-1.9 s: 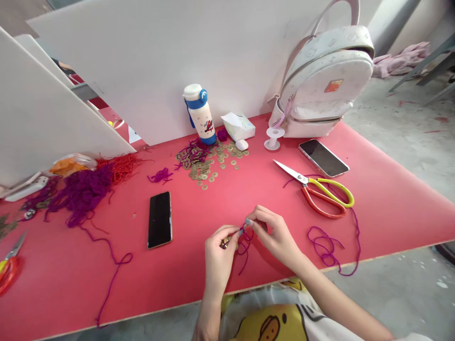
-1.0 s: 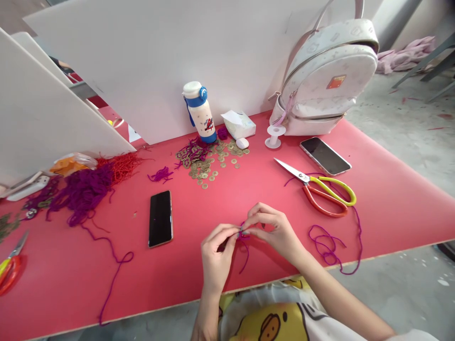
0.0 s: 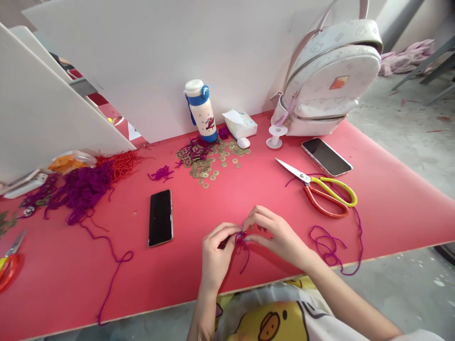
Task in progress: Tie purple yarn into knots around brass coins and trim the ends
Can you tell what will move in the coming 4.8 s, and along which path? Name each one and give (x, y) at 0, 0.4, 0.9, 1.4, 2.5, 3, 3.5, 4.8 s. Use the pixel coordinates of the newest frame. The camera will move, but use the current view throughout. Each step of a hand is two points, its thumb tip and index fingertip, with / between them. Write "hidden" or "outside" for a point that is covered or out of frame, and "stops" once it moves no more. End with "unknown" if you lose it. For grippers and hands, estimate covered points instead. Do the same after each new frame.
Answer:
brass coins knotted with purple yarn: (237, 238) (237, 235) (231, 230) (230, 228) (239, 243) (232, 234) (229, 233) (248, 264)
left hand: (234, 233)/(244, 235) (234, 229)/(242, 231) (231, 228)/(233, 228) (232, 227)/(233, 226) (244, 241)/(247, 239) (234, 229)/(234, 230) (230, 227)/(231, 233) (251, 264)/(251, 269)
right hand: (245, 232)/(244, 233) (244, 252)/(254, 253) (276, 197)/(273, 191) (235, 233)/(235, 240) (266, 208)/(261, 222) (267, 204)/(261, 204) (238, 236)/(237, 243) (262, 205)/(274, 222)

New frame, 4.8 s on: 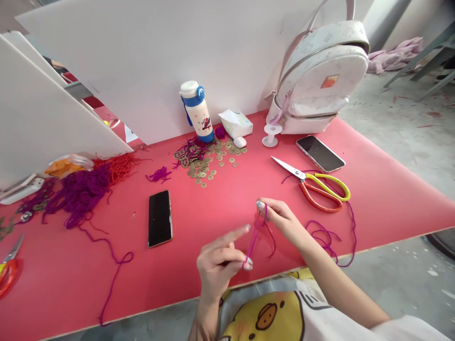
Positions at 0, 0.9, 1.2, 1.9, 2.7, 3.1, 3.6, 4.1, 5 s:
brass coins knotted with purple yarn: (245, 260) (221, 232) (223, 233) (237, 233) (237, 234) (239, 235) (237, 234) (231, 227) (228, 231)
left hand: (249, 259)/(249, 264) (226, 224)/(227, 230) (227, 225)/(229, 230) (238, 229)/(243, 234) (236, 229)/(242, 234) (238, 231)/(244, 234) (236, 230)/(243, 234) (232, 225)/(233, 227) (234, 229)/(229, 227)
right hand: (258, 202)/(270, 218) (226, 241)/(224, 239) (227, 241)/(233, 253) (246, 216)/(249, 228) (243, 225)/(242, 228) (241, 228)/(244, 231) (246, 238)/(256, 241) (282, 191)/(277, 212) (239, 228)/(236, 234)

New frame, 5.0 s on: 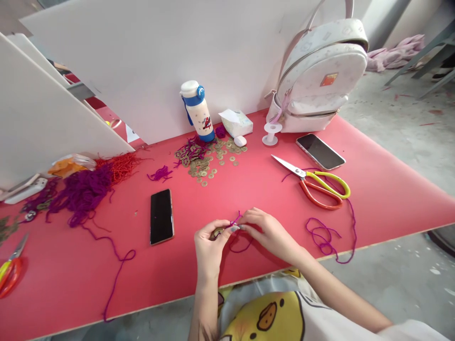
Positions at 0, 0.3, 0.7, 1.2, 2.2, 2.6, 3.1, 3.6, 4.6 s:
brass coins knotted with purple yarn: (229, 228) (230, 234) (232, 234) (225, 228) (227, 234) (238, 240) (226, 227) (223, 225) (232, 224)
left hand: (234, 226)/(230, 224) (237, 229)/(233, 225) (240, 233)/(239, 233) (229, 222)/(229, 227) (229, 225)/(231, 233) (240, 236)/(241, 243) (226, 217)/(227, 222) (227, 217)/(229, 223) (231, 221)/(235, 223)
right hand: (240, 225)/(236, 232) (255, 204)/(253, 221) (257, 201)/(247, 203) (232, 231)/(231, 233) (237, 234)/(238, 244) (248, 211)/(260, 228) (260, 201)/(259, 205) (227, 235)/(226, 233) (249, 209)/(247, 221)

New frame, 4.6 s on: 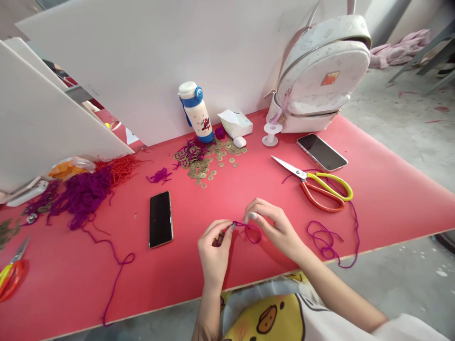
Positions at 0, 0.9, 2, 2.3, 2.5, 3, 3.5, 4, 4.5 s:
brass coins knotted with purple yarn: (231, 228) (233, 234) (229, 231) (226, 231) (225, 232) (228, 240) (235, 241) (240, 236) (238, 232)
left hand: (231, 225)/(235, 226) (232, 229)/(239, 232) (230, 229)/(230, 230) (229, 227)/(229, 229) (228, 230)/(229, 232) (234, 237)/(233, 237) (240, 238)/(245, 238) (240, 233)/(243, 241) (243, 227)/(245, 239)
right hand: (249, 213)/(246, 225) (234, 228)/(238, 230) (253, 207)/(252, 199) (233, 235)/(234, 241) (234, 237)/(234, 243) (243, 232)/(247, 250) (254, 209)/(258, 229) (254, 204)/(254, 219) (255, 198)/(251, 209)

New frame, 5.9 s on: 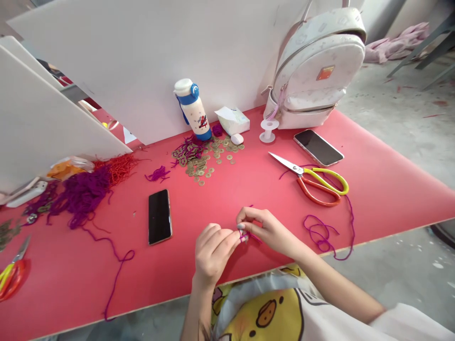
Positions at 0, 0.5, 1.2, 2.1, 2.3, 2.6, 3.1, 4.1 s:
brass coins knotted with purple yarn: (240, 237) (240, 245) (252, 263) (225, 229) (222, 228) (223, 226) (232, 222) (236, 224)
left hand: (238, 236)/(242, 237) (234, 241)/(240, 240) (258, 265)/(260, 271) (227, 222)/(230, 227) (224, 223)/(226, 228) (223, 221)/(225, 224) (232, 221)/(237, 220) (234, 220)/(240, 222)
right hand: (236, 221)/(242, 231) (237, 236)/(239, 245) (254, 208)/(266, 224) (235, 236)/(227, 225) (229, 234)/(223, 225) (231, 235)/(231, 240) (244, 211)/(241, 218) (239, 216)/(240, 217)

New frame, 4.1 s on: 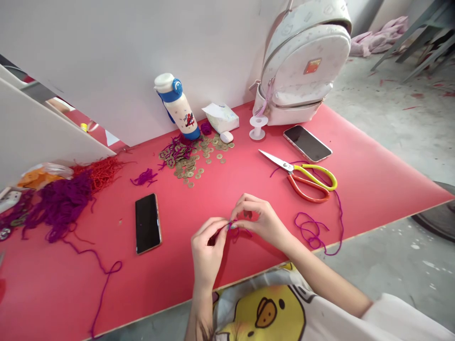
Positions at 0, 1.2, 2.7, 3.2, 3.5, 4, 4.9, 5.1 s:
brass coins knotted with purple yarn: (227, 229) (218, 225) (217, 236) (214, 232) (214, 229) (227, 240) (223, 258) (218, 242)
left hand: (225, 225)/(231, 226) (217, 224)/(218, 225) (223, 231)/(216, 225) (217, 227)/(220, 232) (215, 224)/(218, 230) (228, 240)/(232, 243) (225, 259)/(226, 265) (216, 234)/(217, 239)
right hand: (229, 221)/(231, 222) (243, 205)/(241, 203) (243, 211)/(235, 217) (248, 201)/(238, 203) (223, 234)/(221, 236) (225, 228)/(228, 234) (240, 205)/(251, 219) (244, 199)/(249, 203)

